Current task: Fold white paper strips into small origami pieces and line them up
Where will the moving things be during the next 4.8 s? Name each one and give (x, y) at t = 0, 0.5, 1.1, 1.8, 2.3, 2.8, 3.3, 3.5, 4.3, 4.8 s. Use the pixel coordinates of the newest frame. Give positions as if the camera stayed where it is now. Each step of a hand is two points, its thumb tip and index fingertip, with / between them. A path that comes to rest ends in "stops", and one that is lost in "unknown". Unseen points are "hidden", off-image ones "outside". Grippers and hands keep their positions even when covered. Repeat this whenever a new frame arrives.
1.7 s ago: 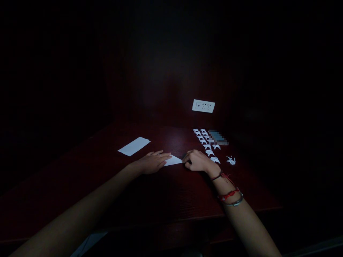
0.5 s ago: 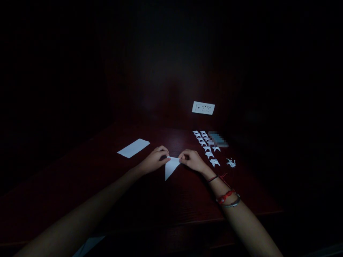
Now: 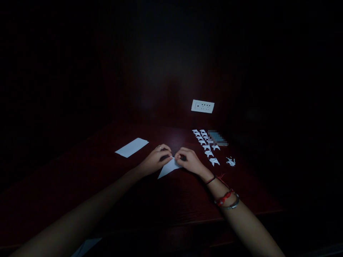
folded white paper strip: (169, 167) (169, 167) (169, 161) (165, 159) (169, 161) (173, 163) (177, 167) (177, 165) (181, 166) (182, 167)
left hand: (171, 158)/(173, 160) (172, 157)/(173, 160) (166, 152)/(167, 154) (162, 148)/(163, 151) (166, 154)/(165, 157) (169, 167)/(175, 161) (170, 172)/(176, 167) (170, 172)/(176, 168) (170, 173)/(178, 169) (171, 173)/(179, 169)
right hand: (179, 160)/(176, 162) (178, 160)/(176, 162) (180, 160)/(179, 162) (183, 154)/(181, 154) (181, 159)/(179, 159) (184, 159)/(181, 156) (185, 158)/(183, 152) (183, 160)/(182, 155) (181, 161)/(179, 155) (180, 160)/(179, 153)

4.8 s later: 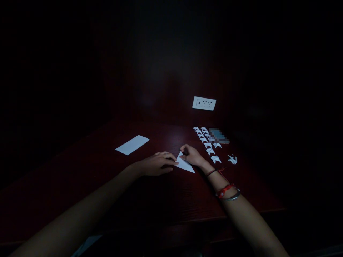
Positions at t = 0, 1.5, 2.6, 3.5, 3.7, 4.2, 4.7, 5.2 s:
left hand: (172, 170)/(180, 166) (172, 169)/(179, 164) (168, 166)/(176, 164) (171, 166)/(177, 166) (172, 166)/(178, 164) (174, 166)/(179, 162) (175, 165)/(179, 161) (174, 162)/(176, 164)
right hand: (181, 157)/(180, 150) (182, 153)/(182, 154) (182, 161)/(178, 162) (185, 161)/(179, 161) (186, 160)/(180, 161) (185, 162)/(179, 160) (190, 160)/(184, 160) (183, 160)/(181, 157)

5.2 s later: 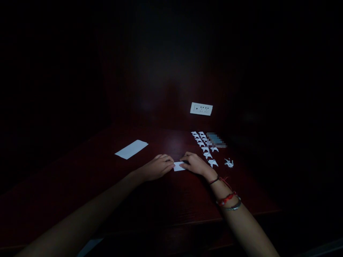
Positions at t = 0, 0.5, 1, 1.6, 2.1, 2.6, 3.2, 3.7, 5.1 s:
folded white paper strip: (179, 166) (175, 163) (174, 159) (175, 161) (172, 155) (179, 165) (177, 166) (174, 166) (175, 167)
left hand: (174, 166)/(175, 168) (172, 161)/(172, 162) (171, 156)/(172, 157) (171, 157)/(172, 158) (163, 151)/(164, 154) (170, 169)/(179, 166) (168, 170)/(177, 167) stops
right hand: (182, 165)/(180, 161) (180, 159)/(180, 160) (179, 158)/(178, 159) (180, 159)/(180, 160) (182, 157)/(180, 150) (184, 162)/(182, 156) (182, 160)/(180, 158) (180, 168)/(176, 169) (183, 171)/(179, 172)

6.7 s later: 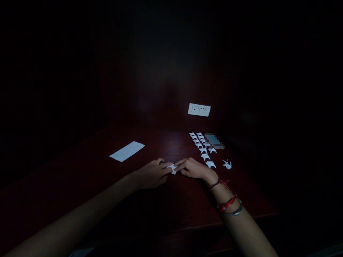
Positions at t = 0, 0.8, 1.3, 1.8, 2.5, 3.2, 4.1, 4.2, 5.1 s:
folded white paper strip: (173, 169) (175, 169) (175, 170) (173, 170) (171, 168) (168, 162) (172, 165) stops
left hand: (167, 176)/(175, 171) (169, 176)/(175, 173) (168, 175)/(175, 172) (168, 175)/(174, 174) (169, 162)/(171, 163) (164, 156)/(164, 159) (168, 161)/(169, 162) (166, 159)/(167, 161) (170, 170)/(170, 162)
right hand: (183, 171)/(173, 172) (180, 166)/(174, 167) (181, 167)/(176, 169) (181, 165)/(177, 163) (176, 163)/(177, 164) (181, 163)/(178, 163) (177, 163)/(178, 166) (178, 163)/(179, 165) (177, 165)/(176, 159)

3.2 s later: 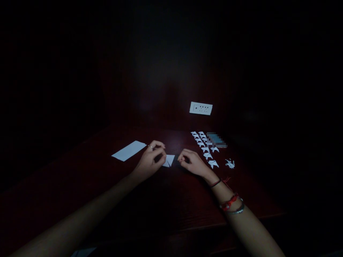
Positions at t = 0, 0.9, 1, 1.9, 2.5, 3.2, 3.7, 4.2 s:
folded white paper strip: (169, 161) (173, 163) (173, 165) (175, 164) (172, 164) (173, 167) (173, 163) (173, 167)
left hand: (165, 155)/(165, 158) (169, 160)/(170, 161) (167, 158)/(168, 160) (171, 169)/(172, 161) (169, 164)/(169, 166) (170, 163)/(170, 165) (164, 163)/(167, 160) (167, 164)/(172, 161)
right hand: (182, 162)/(180, 162) (179, 162)/(179, 165) (179, 161)/(180, 164) (179, 164)/(177, 158) (177, 171)/(174, 163) (179, 163)/(176, 165) (184, 163)/(179, 156) (180, 164)/(174, 161)

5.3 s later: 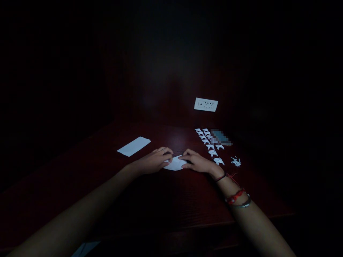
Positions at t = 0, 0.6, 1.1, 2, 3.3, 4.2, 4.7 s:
left hand: (170, 163)/(172, 163) (170, 167)/(174, 167) (174, 168)/(177, 161) (174, 169)/(176, 146) (175, 172)/(176, 152) (175, 172)/(176, 160) (171, 164)/(172, 163)
right hand: (183, 168)/(178, 159) (184, 165)/(179, 154) (180, 159)/(181, 147) (184, 154)/(184, 145) (182, 156)/(179, 152) (181, 158)/(179, 149) (179, 159)/(178, 156)

